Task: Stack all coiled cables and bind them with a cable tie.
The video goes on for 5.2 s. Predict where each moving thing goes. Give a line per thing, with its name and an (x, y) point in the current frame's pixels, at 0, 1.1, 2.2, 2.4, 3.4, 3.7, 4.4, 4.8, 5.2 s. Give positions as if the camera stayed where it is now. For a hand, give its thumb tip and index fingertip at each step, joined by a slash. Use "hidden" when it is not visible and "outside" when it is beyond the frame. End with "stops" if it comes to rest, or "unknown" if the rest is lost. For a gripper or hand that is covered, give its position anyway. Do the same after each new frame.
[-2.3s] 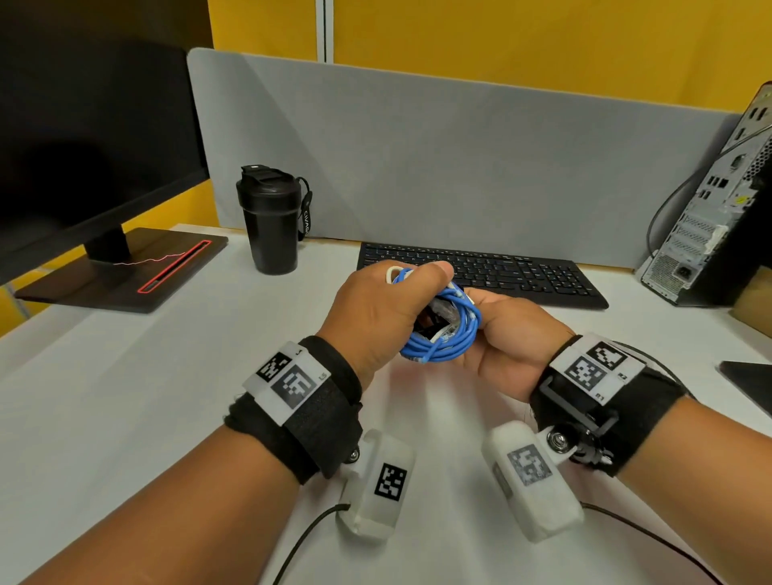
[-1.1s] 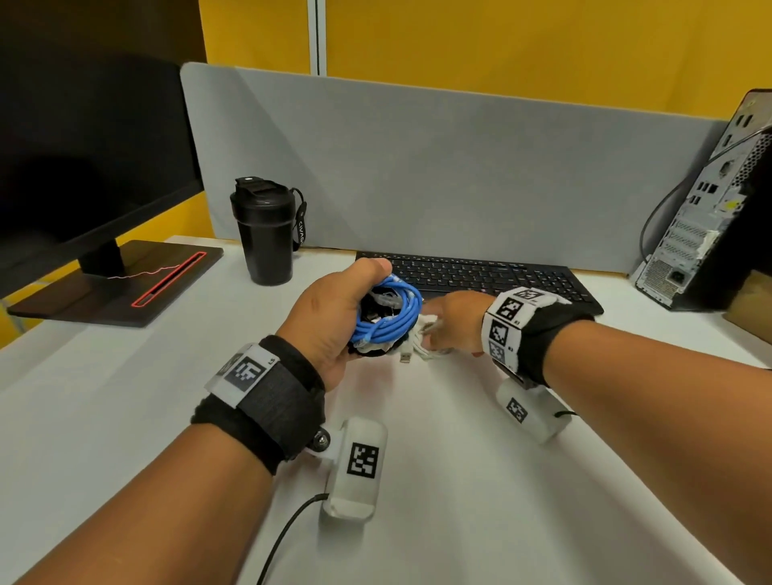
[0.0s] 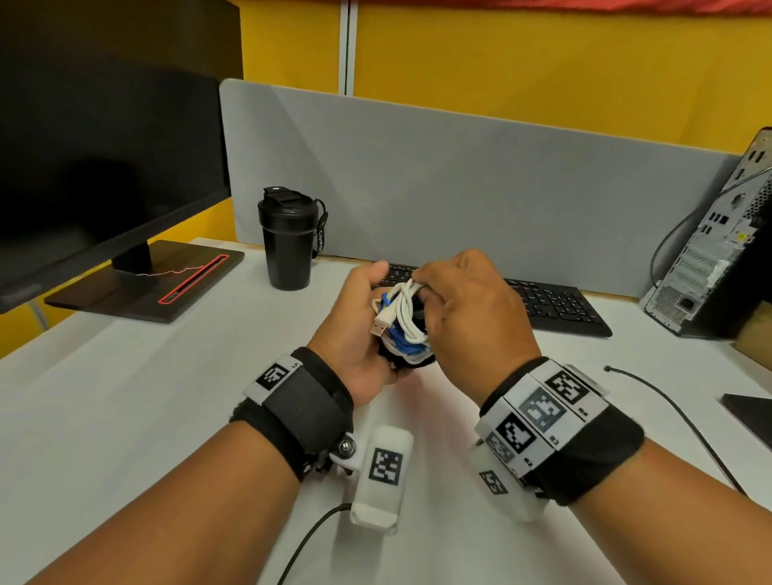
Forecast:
bundle of blue, white and black coiled cables: (404, 341) (465, 335) (472, 337) (474, 339) (484, 365) (482, 355) (450, 342) (447, 326) (455, 329)
coiled white USB cable: (404, 314) (470, 325) (476, 331) (478, 335) (486, 362) (485, 354) (463, 342) (461, 327) (471, 333)
black cable tie: (682, 415) (616, 412) (528, 270) (489, 272) (504, 279) (496, 286) (476, 316) (491, 269) (488, 301)
left hand: (393, 268)/(436, 292) (477, 314)/(498, 301) (475, 321)/(498, 299) (481, 323)/(504, 300) (488, 362)/(503, 319) (493, 345)/(516, 330) (472, 319)/(480, 315) (473, 305)/(468, 304) (465, 322)/(436, 266)
right hand: (426, 288)/(417, 279) (598, 371)/(603, 381) (501, 319)/(490, 320) (483, 332)/(472, 334) (492, 257)/(486, 265) (475, 296)/(476, 302) (481, 350)/(457, 293) (483, 273)/(469, 250) (455, 276)/(466, 286)

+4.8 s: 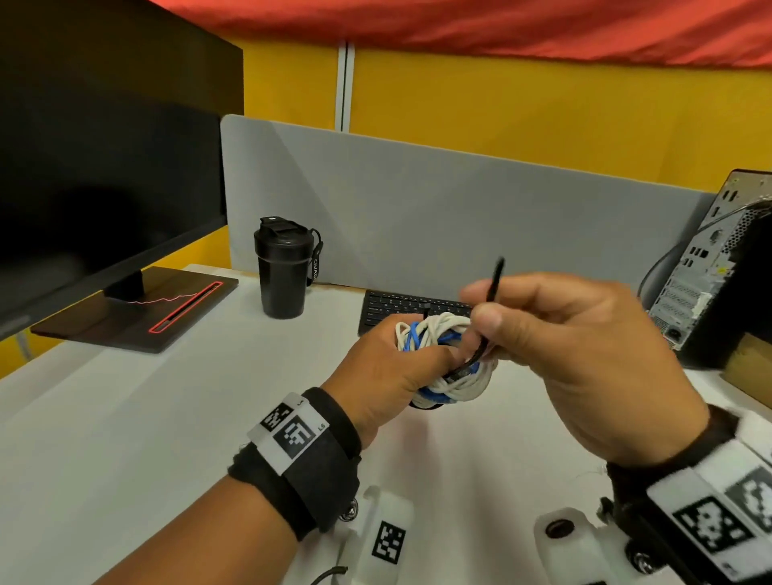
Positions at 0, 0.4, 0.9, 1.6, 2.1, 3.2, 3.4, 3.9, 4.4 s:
bundle of blue, white and black coiled cables: (443, 362) (450, 363) (450, 366) (453, 368) (468, 375) (478, 390) (491, 405) (515, 408) (512, 399)
coiled white USB cable: (456, 363) (466, 368) (466, 370) (469, 374) (482, 385) (489, 419) (497, 434) (520, 447) (518, 435)
black cable tie: (487, 316) (485, 340) (483, 341) (485, 342) (486, 340) (509, 345) (522, 349) (536, 363) (555, 329)
left hand: (468, 341)/(463, 339) (460, 357)/(431, 299) (461, 357)/(429, 299) (464, 362)/(441, 314) (483, 380)/(468, 324) (485, 421)/(473, 344) (491, 440)/(498, 346) (520, 455)/(534, 342) (529, 439)/(530, 333)
right hand: (479, 315)/(464, 292) (450, 312)/(461, 322) (452, 313)/(464, 321) (457, 299)/(463, 311) (451, 309)/(448, 313) (513, 276)/(520, 286) (517, 250)/(530, 256) (536, 257)/(521, 274) (552, 243)/(542, 284)

